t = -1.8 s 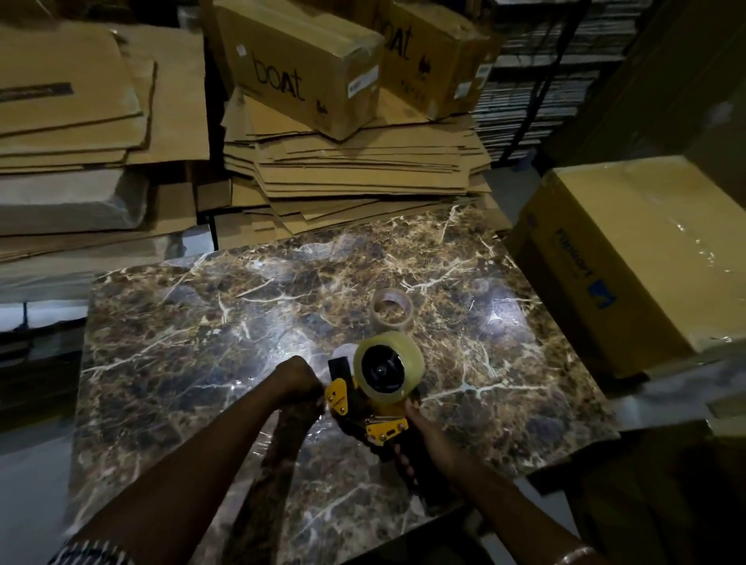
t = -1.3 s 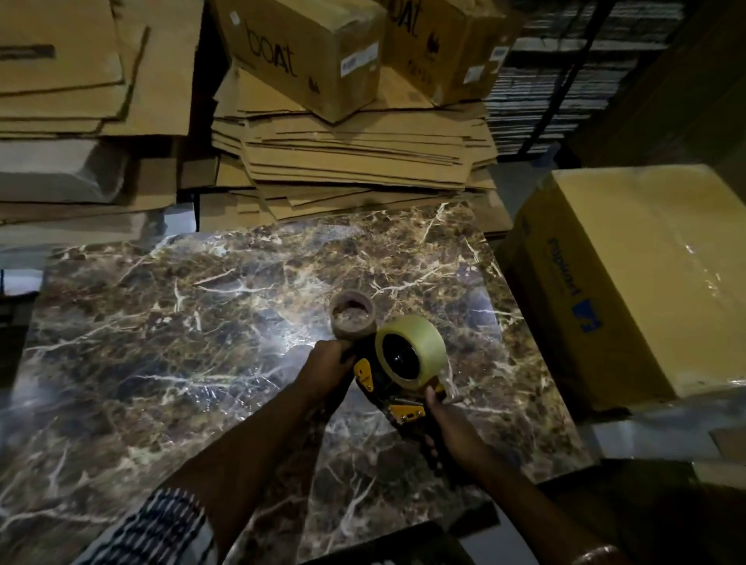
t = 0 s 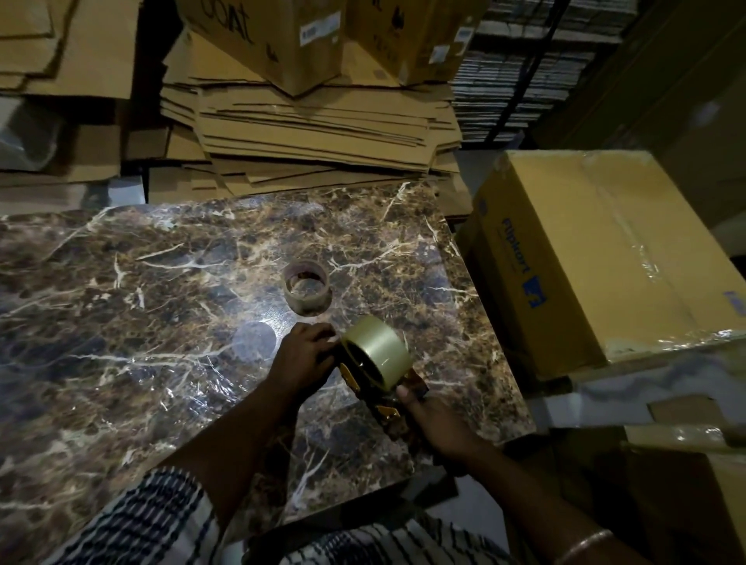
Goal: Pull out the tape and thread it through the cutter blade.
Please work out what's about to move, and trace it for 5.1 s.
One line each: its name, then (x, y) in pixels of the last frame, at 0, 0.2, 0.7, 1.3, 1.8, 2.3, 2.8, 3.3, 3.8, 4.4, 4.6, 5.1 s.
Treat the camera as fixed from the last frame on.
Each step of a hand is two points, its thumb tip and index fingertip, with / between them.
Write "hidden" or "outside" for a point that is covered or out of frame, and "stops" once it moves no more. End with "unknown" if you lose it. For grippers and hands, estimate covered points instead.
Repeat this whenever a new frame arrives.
yellow and black tape dispenser with clear tape roll: (380, 384) (388, 396) (378, 375) (370, 373) (373, 374) (371, 370) (368, 373) (372, 372) (371, 369) (461, 411) (464, 404) (429, 379)
left hand: (337, 354)/(341, 350) (341, 354)/(342, 345) (340, 374)/(342, 367) (332, 376)/(332, 371) (333, 377)/(337, 369) (332, 375)/(333, 367) (329, 376)/(327, 368) (332, 374)/(334, 365) (337, 371)/(343, 358) (343, 370)/(351, 356) (343, 369)/(352, 354) (332, 381)/(338, 353)
right hand: (395, 385)/(410, 434) (410, 398)/(434, 443) (413, 385)/(415, 365) (408, 400)/(400, 373) (409, 395)/(406, 373) (409, 393)/(408, 371) (406, 390)/(415, 382) (403, 389)/(412, 379) (407, 373)/(438, 398) (489, 419)/(490, 448) (484, 407)/(478, 437) (449, 377)/(432, 424)

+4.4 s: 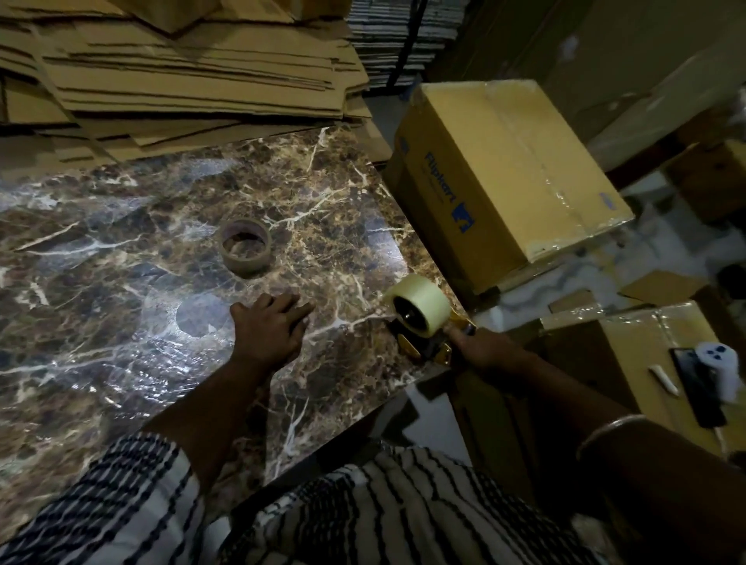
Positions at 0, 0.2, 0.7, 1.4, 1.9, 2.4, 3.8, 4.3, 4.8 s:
yellow and black tape dispenser with clear tape roll: (422, 330) (423, 323) (390, 308) (338, 291) (297, 309) (279, 332) (284, 328) (276, 333) (275, 331)
left hand: (305, 321)/(309, 307) (305, 321)/(310, 305) (297, 334)/(296, 307) (311, 338)/(281, 300) (244, 349)/(256, 350) (227, 362)/(234, 358) (211, 371)/(219, 367) (215, 385)/(218, 382) (203, 364)/(207, 362)
right hand: (447, 328)/(451, 353) (441, 319)/(439, 348) (407, 302)/(400, 346) (347, 288)/(348, 333) (307, 309)/(305, 356) (280, 368)/(288, 381) (310, 354)/(315, 353) (310, 355)/(307, 352) (307, 353)/(305, 353)

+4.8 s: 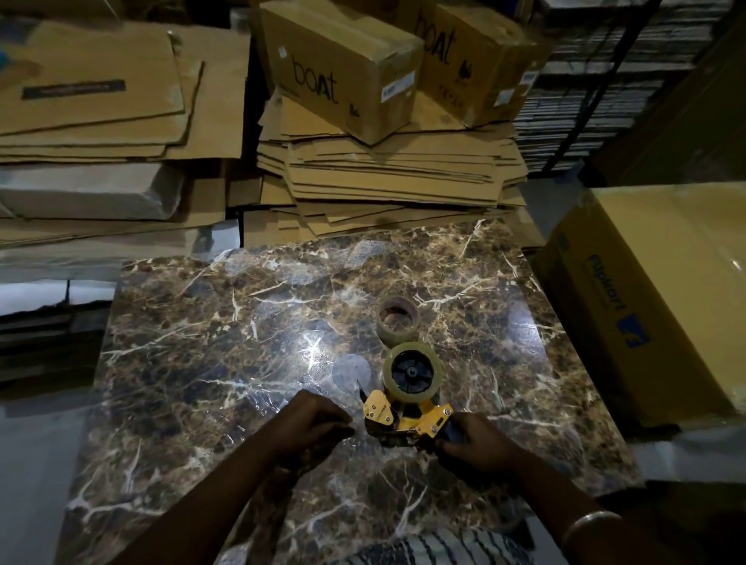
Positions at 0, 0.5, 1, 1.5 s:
left hand: (351, 423)/(351, 421) (358, 411)/(362, 404) (363, 393)/(337, 385) (349, 405)/(338, 397)

